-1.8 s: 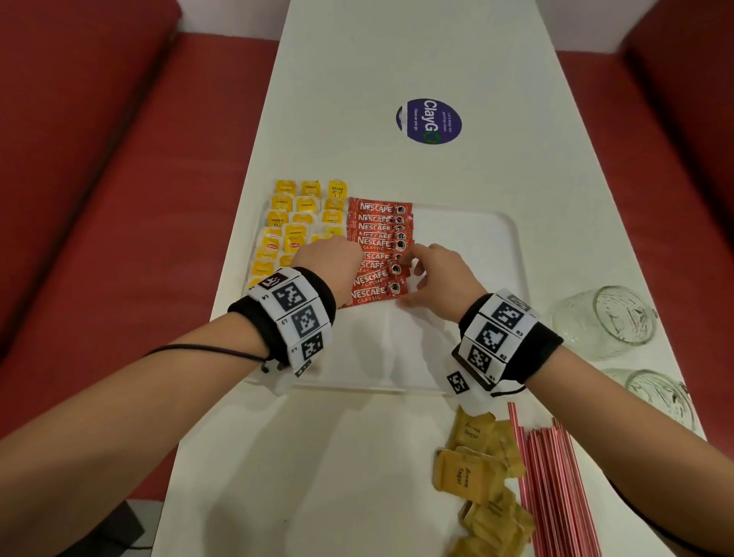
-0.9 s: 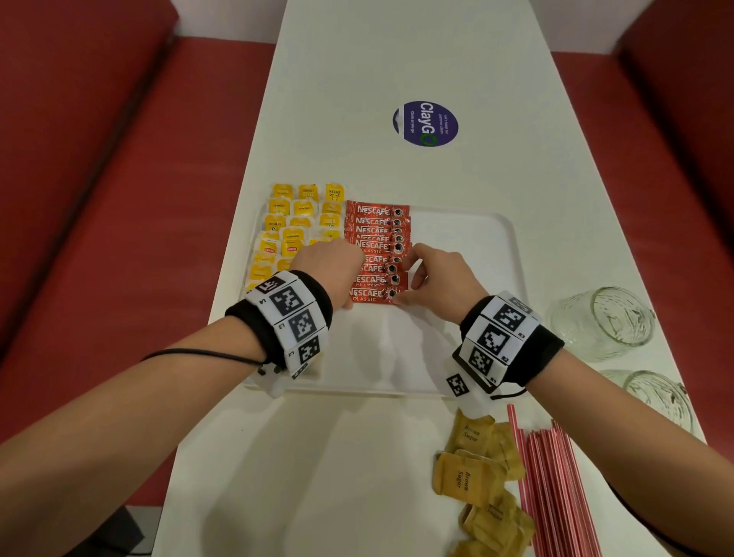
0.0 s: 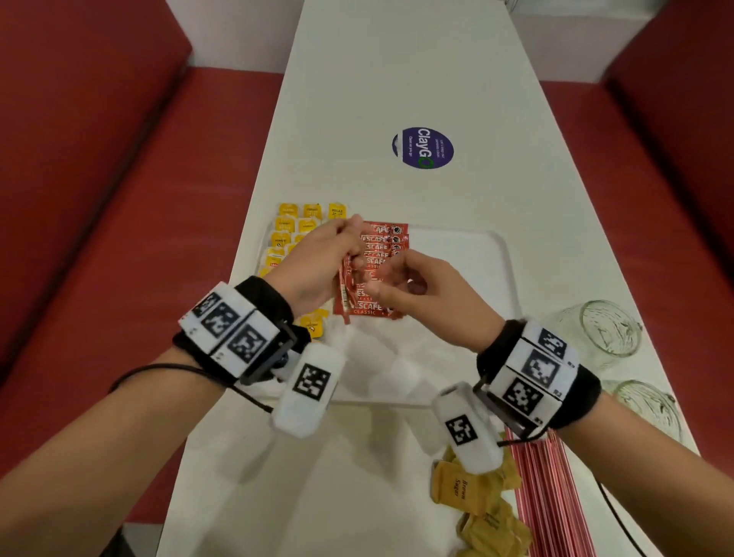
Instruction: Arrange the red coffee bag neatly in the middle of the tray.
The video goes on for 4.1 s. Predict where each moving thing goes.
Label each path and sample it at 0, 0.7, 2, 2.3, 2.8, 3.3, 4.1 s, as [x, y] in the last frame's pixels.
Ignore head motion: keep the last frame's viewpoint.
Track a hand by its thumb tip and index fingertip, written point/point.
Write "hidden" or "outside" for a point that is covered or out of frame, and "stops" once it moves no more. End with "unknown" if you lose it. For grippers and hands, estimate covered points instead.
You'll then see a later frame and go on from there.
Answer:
red Nescafe coffee sachet: [346, 287] [369, 314] stops
left hand: [357, 215]/[373, 228] [358, 310]/[352, 313] [335, 310]/[335, 303] [335, 309]/[340, 301] [341, 320]/[347, 322] [340, 316]/[353, 317] [363, 284]/[359, 278]
right hand: [366, 286]/[378, 279] [399, 322]/[397, 319] [392, 322]/[395, 316] [393, 317]/[396, 308] [389, 343]/[375, 332] [386, 338]/[371, 325] [378, 321]/[377, 333]

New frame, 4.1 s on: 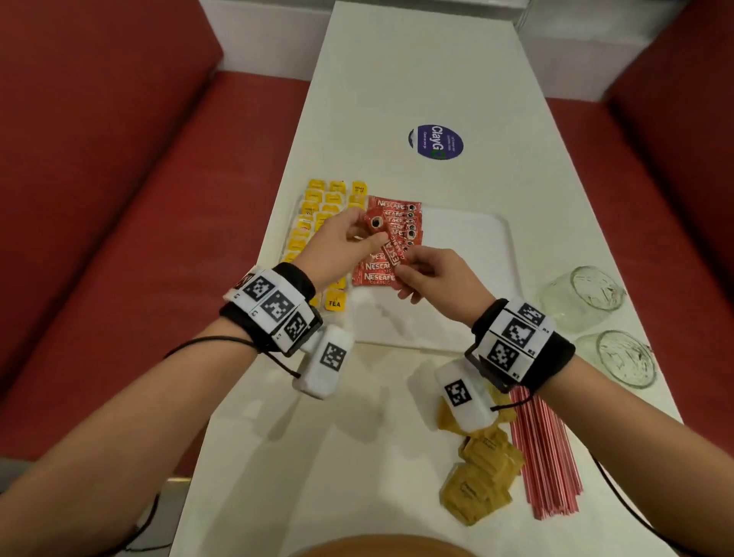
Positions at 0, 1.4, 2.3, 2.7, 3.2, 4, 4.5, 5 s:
red Nescafe coffee sachet: [387, 242] [391, 290] [383, 288] [385, 295] [383, 296] [381, 286] [383, 288] [397, 289]
left hand: [386, 233]/[384, 228] [377, 287]/[375, 278] [368, 278]/[368, 274] [369, 295]/[366, 278] [362, 290]/[365, 284] [359, 272]/[367, 275] [361, 283]/[362, 277] [408, 273]/[391, 274]
right hand: [397, 267]/[396, 277] [407, 290]/[411, 283] [406, 286]/[405, 277] [400, 289]/[404, 260] [403, 297]/[405, 290] [401, 287]/[405, 273] [403, 288]/[406, 277] [402, 277]/[405, 271]

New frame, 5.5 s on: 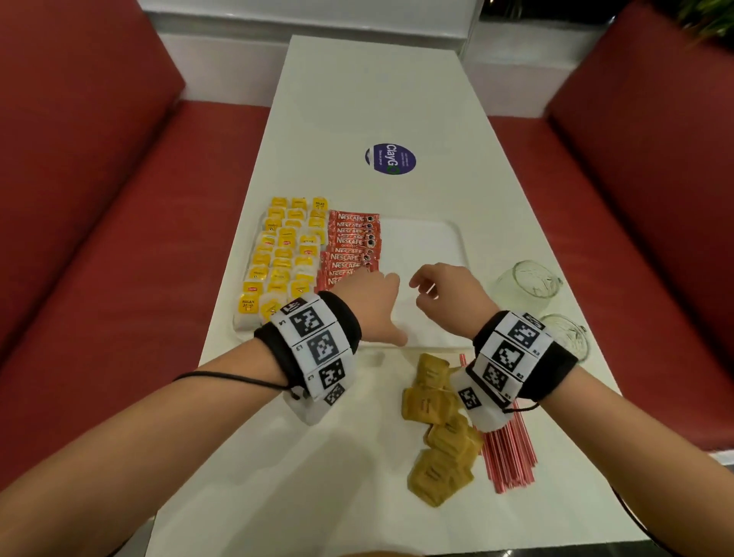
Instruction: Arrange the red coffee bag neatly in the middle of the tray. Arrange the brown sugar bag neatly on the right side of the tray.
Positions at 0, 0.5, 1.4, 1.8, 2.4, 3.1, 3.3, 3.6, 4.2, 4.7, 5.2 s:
brown sugar packet: hidden hidden hidden hidden hidden hidden hidden [435, 294] [422, 238] [409, 217] [409, 216]
left hand: [405, 334]/[388, 298] [462, 499]/[465, 385] [426, 406]/[432, 389] [418, 397]/[442, 392] [405, 394]/[415, 393] [418, 330]/[440, 370] [419, 312]/[435, 334] [416, 259]/[421, 271] [411, 228]/[409, 229] [398, 205]/[398, 205] [404, 215]/[400, 222]
right hand: [421, 292]/[410, 284] [484, 418]/[470, 399] [439, 466]/[439, 382] [415, 462]/[415, 370] [416, 453]/[417, 403] [392, 398]/[426, 378] [415, 350]/[436, 347] [429, 291]/[437, 285] [420, 239]/[424, 234] [418, 221]/[415, 219] [417, 207]/[411, 205]

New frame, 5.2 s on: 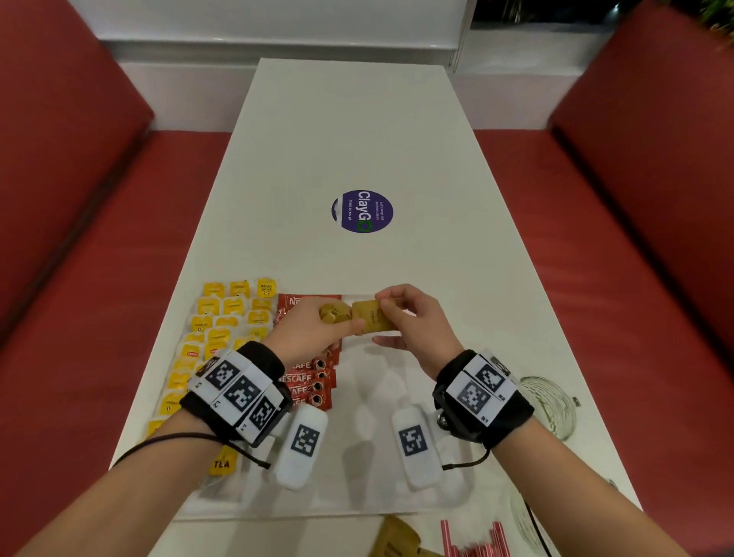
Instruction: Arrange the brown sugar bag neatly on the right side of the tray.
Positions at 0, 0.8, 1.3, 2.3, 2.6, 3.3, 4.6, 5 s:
brown sugar packet: [372, 316] [360, 320] [356, 317] hidden hidden hidden [353, 311] [353, 311]
brown sugar packet: hidden hidden hidden [338, 314] [353, 313] [343, 320] [369, 305] [385, 313]
left hand: [365, 317]/[361, 323] [336, 309]/[325, 319] [337, 302]/[318, 317] [339, 260]/[359, 294] [347, 267]/[367, 300] [342, 296]/[346, 291] [363, 296]/[357, 305] [358, 280]/[351, 300]
right hand: [383, 301]/[374, 301] [366, 315]/[367, 304] [361, 320]/[351, 320] [338, 300]/[342, 290] [347, 319]/[362, 291] [362, 310]/[357, 305] [375, 309]/[388, 298] [388, 314]/[383, 306]

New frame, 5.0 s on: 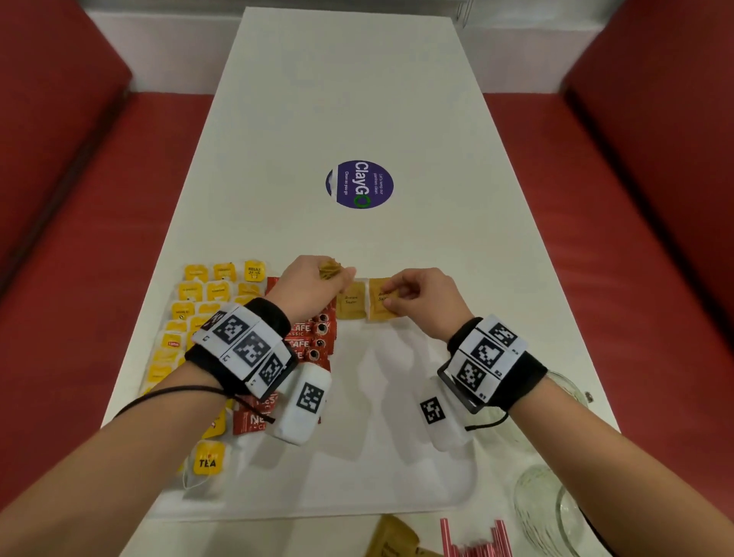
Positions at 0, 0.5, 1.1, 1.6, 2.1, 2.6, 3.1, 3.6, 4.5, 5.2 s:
brown sugar packet: hidden hidden hidden [336, 306] [344, 328] [352, 331] [354, 352] [351, 337] [348, 336] hidden
left hand: [354, 264]/[347, 285] [333, 260]/[330, 284] [333, 259]/[336, 286] [345, 247]/[367, 287] [343, 306]/[344, 318] [340, 325]/[338, 320] [351, 346]/[342, 359] [338, 325]/[328, 339] [339, 302]/[339, 335] [346, 291]/[389, 306]
right hand: [387, 301]/[381, 292] [377, 299]/[376, 286] [365, 288]/[362, 283] [338, 305]/[343, 295] [354, 328]/[350, 326] [363, 324]/[360, 297] [362, 344]/[354, 338] [363, 328]/[348, 323] [357, 344]/[344, 331] [350, 338]/[362, 315]

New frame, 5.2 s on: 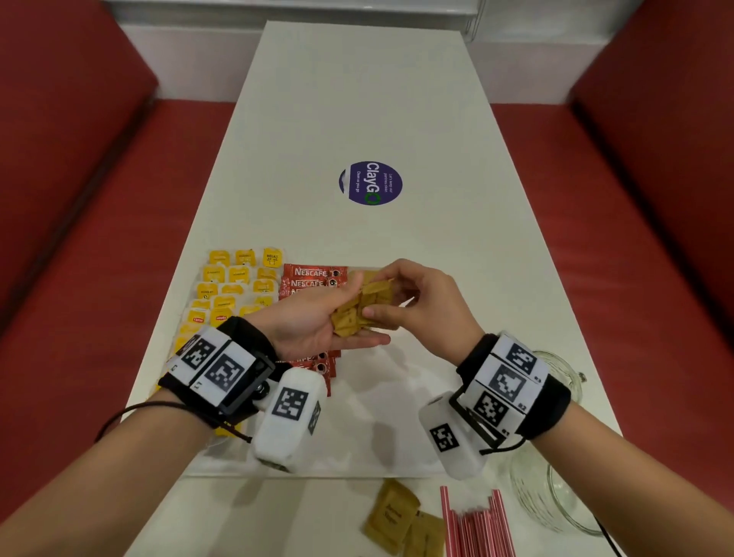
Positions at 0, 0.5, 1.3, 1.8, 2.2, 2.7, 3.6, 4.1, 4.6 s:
brown sugar packet: [372, 301] [373, 313] [387, 327] [386, 316] [386, 316] [385, 319] [385, 314] [386, 311] hidden
brown sugar packet: [346, 320] [335, 295] [357, 311] [353, 303] [337, 297] [345, 304] [365, 319] [366, 364] [358, 353]
left hand: [358, 270]/[397, 286] [360, 299]/[363, 300] [386, 322]/[377, 324] [373, 308]/[367, 309] [360, 299]/[354, 301] [339, 283]/[350, 304] [351, 330]/[348, 323] [360, 377]/[356, 392] [350, 367]/[342, 389]
right hand: [361, 312]/[372, 290] [373, 346]/[388, 317] [386, 314]/[383, 297] [387, 317]/[391, 293] [387, 316]/[390, 291] [378, 312]/[371, 304] [381, 315]/[378, 292] [370, 355]/[361, 349] [360, 341]/[349, 335]

